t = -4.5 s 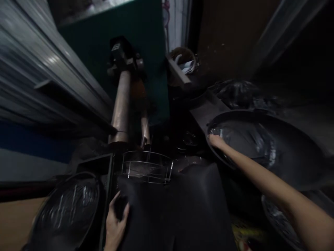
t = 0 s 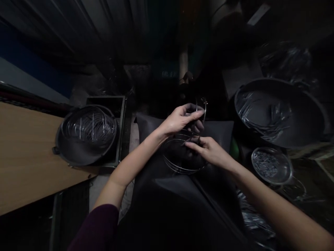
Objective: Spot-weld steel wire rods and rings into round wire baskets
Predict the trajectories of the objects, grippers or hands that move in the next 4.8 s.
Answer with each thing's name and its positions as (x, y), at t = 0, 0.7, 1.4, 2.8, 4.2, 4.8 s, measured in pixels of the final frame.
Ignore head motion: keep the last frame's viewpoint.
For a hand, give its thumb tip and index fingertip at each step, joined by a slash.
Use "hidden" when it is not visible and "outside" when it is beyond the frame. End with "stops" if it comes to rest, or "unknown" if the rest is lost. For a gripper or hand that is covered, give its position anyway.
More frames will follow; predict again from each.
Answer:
round wire basket: (184, 152) (189, 139) (192, 104) (188, 92) (192, 122) (215, 123)
left hand: (204, 113)/(201, 113) (176, 142)/(182, 121) (179, 106)/(179, 91) (171, 93)/(171, 76) (176, 125)/(179, 109) (203, 116)/(200, 125)
right hand: (188, 143)/(186, 145) (193, 108)/(196, 111) (199, 63)/(200, 73) (202, 58)/(207, 62) (208, 85)/(207, 92) (273, 112)/(252, 95)

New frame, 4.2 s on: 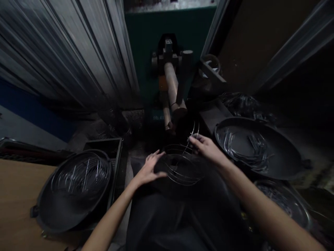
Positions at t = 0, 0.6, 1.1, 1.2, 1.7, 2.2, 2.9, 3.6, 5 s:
round wire basket: (180, 165) (193, 171) outside outside (195, 248) (194, 233) (192, 210) (192, 206) (170, 169)
left hand: (168, 168)/(168, 152) (180, 169)/(182, 173) (179, 174)/(181, 176) (177, 174)/(179, 171) (171, 166)/(176, 157) (167, 146)/(170, 141) (168, 132)/(169, 131) (167, 132)/(168, 132) (147, 155)/(153, 159)
right hand: (185, 135)/(187, 139) (230, 160)/(214, 145) (216, 190)/(213, 189) (213, 184)/(207, 182) (201, 169)/(189, 156) (191, 147)/(180, 138) (188, 134)/(181, 128) (186, 132)/(185, 132) (270, 185)/(267, 183)

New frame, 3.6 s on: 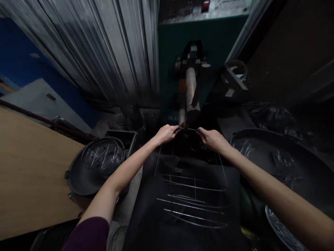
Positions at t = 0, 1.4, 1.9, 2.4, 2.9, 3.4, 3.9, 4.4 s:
round wire basket: (193, 199) (177, 164) (179, 148) (169, 145) (167, 144) (165, 142) (166, 142) (163, 141)
small metal piece: hidden hidden hidden (196, 139) (187, 134) (187, 132) hidden hidden
left hand: (180, 130)/(181, 131) (159, 147)/(164, 152) (167, 140)/(169, 139) (156, 140)/(159, 139) (154, 137)/(158, 136) (154, 132)/(158, 132) (153, 131)/(156, 129) (152, 135)/(156, 136)
right hand: (198, 134)/(198, 134) (287, 206)/(285, 204) (293, 212)/(295, 218) (197, 140)/(197, 141) (188, 136)/(191, 137) (187, 133)/(192, 134) (194, 138)/(198, 139) (179, 149)/(179, 151)

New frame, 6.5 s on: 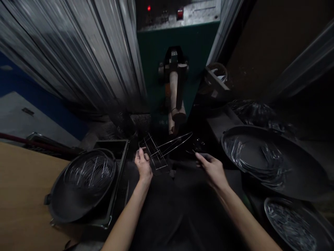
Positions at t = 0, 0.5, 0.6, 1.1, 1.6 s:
small metal piece: (192, 152) (178, 140) (177, 140) (176, 137) (182, 142)
right hand: (196, 153)/(196, 154) (178, 141)/(181, 141) (178, 141)/(181, 142) (174, 138)/(180, 139) (181, 140)/(184, 142)

